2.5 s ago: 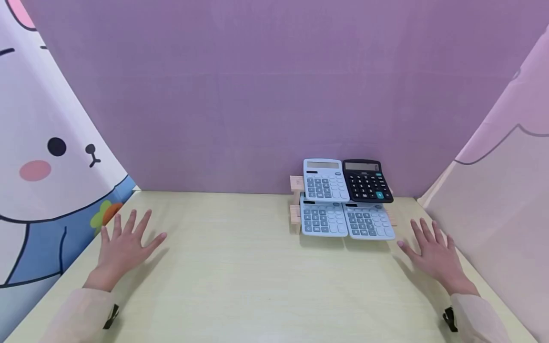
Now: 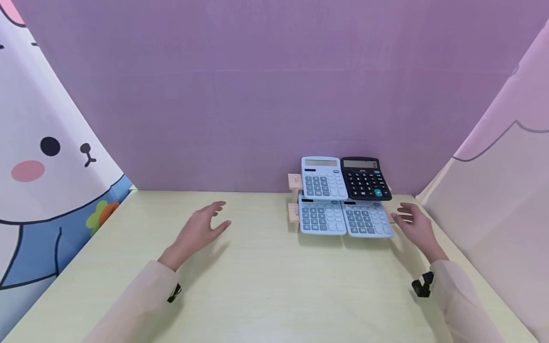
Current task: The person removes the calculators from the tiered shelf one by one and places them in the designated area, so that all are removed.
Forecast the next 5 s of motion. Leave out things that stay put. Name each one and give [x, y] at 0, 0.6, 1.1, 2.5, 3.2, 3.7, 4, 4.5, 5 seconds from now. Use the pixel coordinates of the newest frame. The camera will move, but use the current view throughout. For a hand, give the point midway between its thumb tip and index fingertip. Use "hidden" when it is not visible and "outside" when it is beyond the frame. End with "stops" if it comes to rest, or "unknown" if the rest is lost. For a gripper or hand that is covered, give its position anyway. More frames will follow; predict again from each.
left hand: [226, 213] [243, 203] [260, 202] [286, 208] stops

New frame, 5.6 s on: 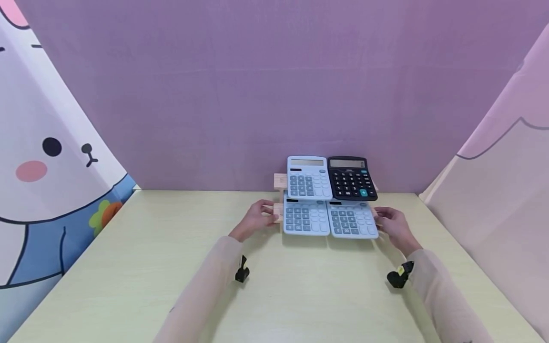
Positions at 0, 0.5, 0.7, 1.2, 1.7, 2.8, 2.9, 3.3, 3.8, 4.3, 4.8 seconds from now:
right hand: [375, 214] [375, 214] [375, 214] [374, 214] [375, 214] [374, 213] [374, 213] [374, 213] [374, 213] [378, 213] [384, 202]

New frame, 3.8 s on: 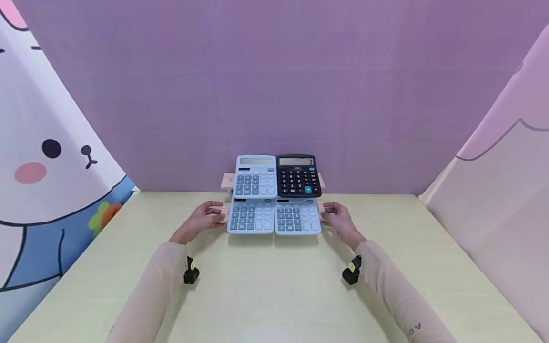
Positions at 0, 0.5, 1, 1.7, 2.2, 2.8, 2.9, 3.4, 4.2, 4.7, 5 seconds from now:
black calculator: [298, 176] [298, 176] [298, 176] [298, 176] [298, 176] [299, 176] [298, 175] [298, 175] [299, 176] [304, 175] [311, 175]
right hand: [322, 210] [325, 209] [330, 198] [324, 191] [318, 191] [317, 190] [317, 190] [317, 190] [318, 190] [324, 190] [331, 190]

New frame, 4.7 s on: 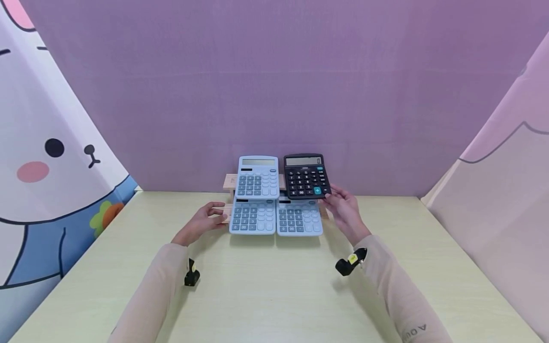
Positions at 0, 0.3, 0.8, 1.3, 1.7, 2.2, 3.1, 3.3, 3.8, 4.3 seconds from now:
black calculator: [306, 176] [314, 176] [329, 179] [343, 180] [350, 183] [351, 190] [347, 203] [347, 205] stops
right hand: [326, 191] [333, 192] [348, 194] [362, 197] [369, 200] [370, 206] [366, 217] [366, 219] stops

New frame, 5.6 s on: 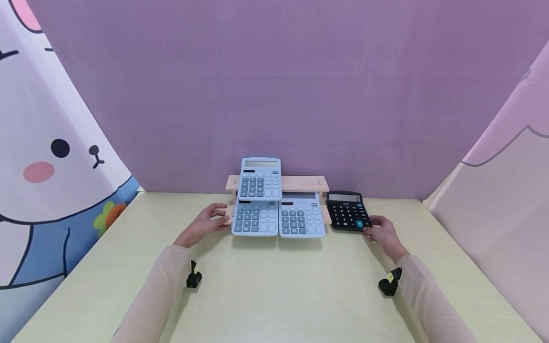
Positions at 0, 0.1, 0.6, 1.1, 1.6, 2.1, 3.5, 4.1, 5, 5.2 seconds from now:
right hand: [366, 224] [367, 225] [366, 225] [366, 225] [369, 225] [368, 220] [333, 209] [312, 206] [286, 199] [282, 198]

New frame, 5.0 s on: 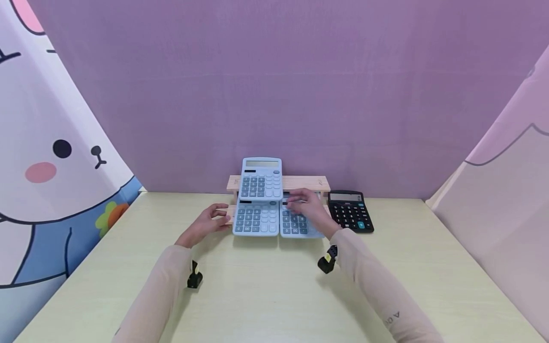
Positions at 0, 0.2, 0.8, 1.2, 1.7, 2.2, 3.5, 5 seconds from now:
light blue calculator: [262, 179] [262, 179] [261, 179] [262, 178] [261, 179] [261, 179] [266, 179] [294, 184]
right hand: [287, 199] [283, 198] [278, 194] [277, 194] [277, 193] [277, 193] [282, 194] [311, 200]

